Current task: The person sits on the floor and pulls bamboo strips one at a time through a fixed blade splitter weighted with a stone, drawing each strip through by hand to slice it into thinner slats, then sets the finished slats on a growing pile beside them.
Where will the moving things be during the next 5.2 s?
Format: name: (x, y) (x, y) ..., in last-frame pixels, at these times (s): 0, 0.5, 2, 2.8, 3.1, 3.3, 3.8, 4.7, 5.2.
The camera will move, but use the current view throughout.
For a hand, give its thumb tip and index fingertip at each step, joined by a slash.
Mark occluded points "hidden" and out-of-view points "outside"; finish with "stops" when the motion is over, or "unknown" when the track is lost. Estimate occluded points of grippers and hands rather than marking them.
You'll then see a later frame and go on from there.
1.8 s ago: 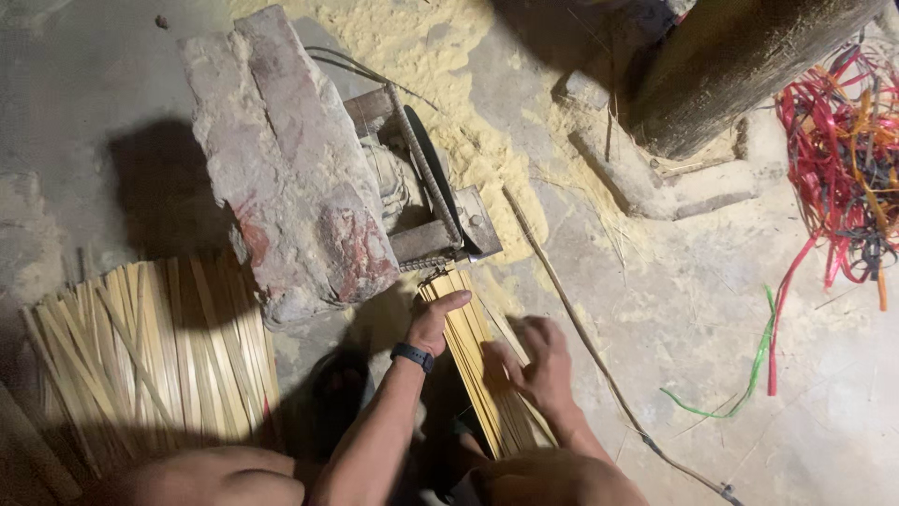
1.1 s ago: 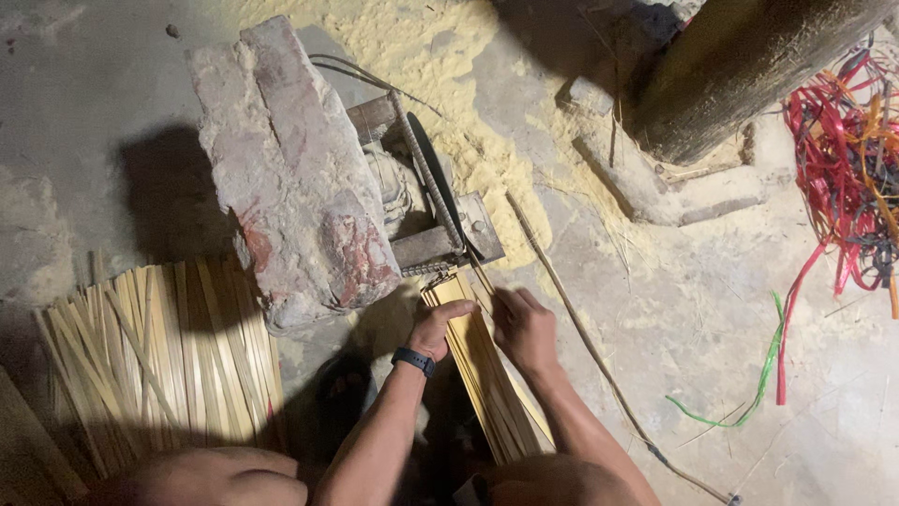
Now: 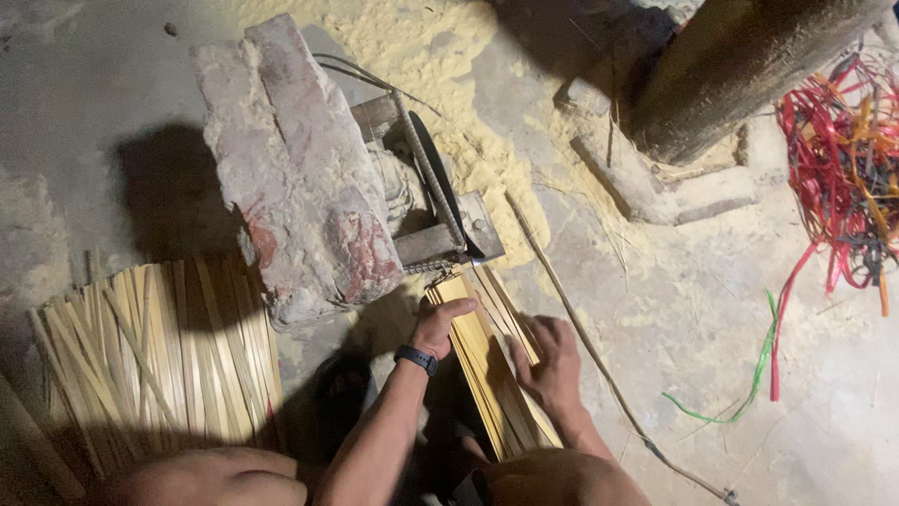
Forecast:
right hand: (515, 339)/(522, 317) (508, 316)/(505, 300) (491, 296)/(488, 283) (512, 339)/(506, 335) (499, 340)/(497, 339) (495, 344)/(497, 340) (509, 319)/(506, 311) (508, 335)/(504, 325) (493, 301)/(489, 279)

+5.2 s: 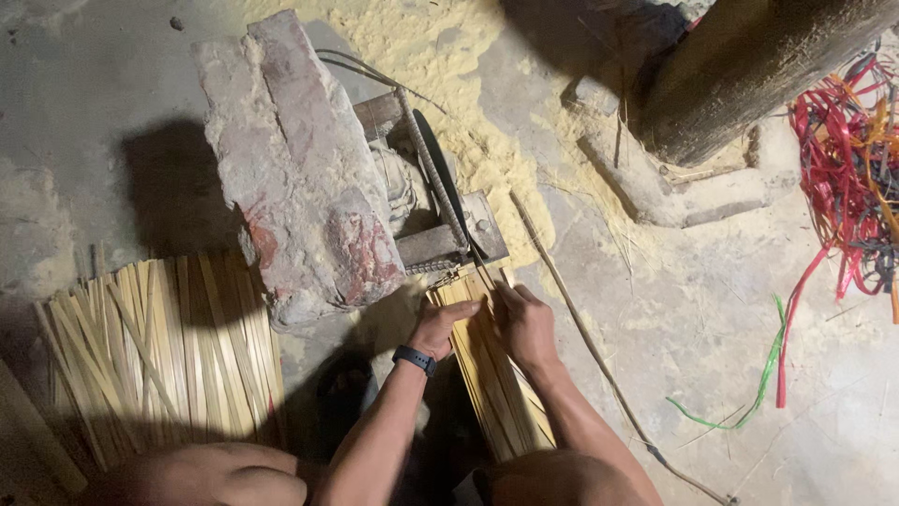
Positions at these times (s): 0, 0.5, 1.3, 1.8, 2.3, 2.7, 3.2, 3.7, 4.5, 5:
right hand: (496, 302)/(493, 280) (517, 341)/(511, 331) (514, 323)/(510, 310) (500, 298)/(497, 292) (504, 306)/(501, 291) (511, 316)/(511, 294) (498, 294)/(496, 280) (512, 353)/(521, 333) (489, 290)/(493, 283) (505, 343)/(502, 331)

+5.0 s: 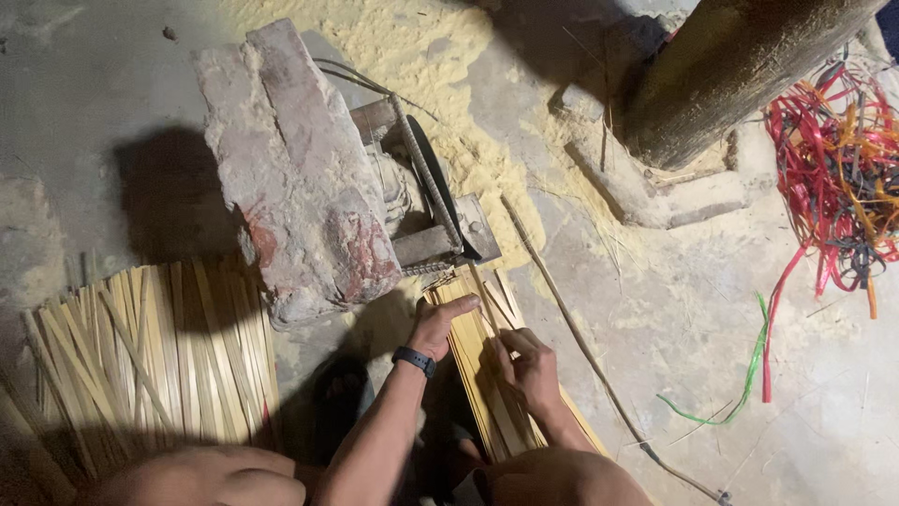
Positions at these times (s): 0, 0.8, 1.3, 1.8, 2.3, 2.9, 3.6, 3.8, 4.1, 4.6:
thin bamboo strip: hidden hidden (504, 364) (519, 347) hidden hidden hidden hidden hidden hidden
right hand: (498, 343)/(494, 332) (496, 353)/(496, 340) (496, 353)/(495, 347) (494, 297)/(496, 292) (507, 340)/(514, 322) (511, 344)/(511, 331) (492, 301)/(495, 301) (502, 346)/(505, 330) (501, 323)/(498, 314) (509, 321)/(506, 311)

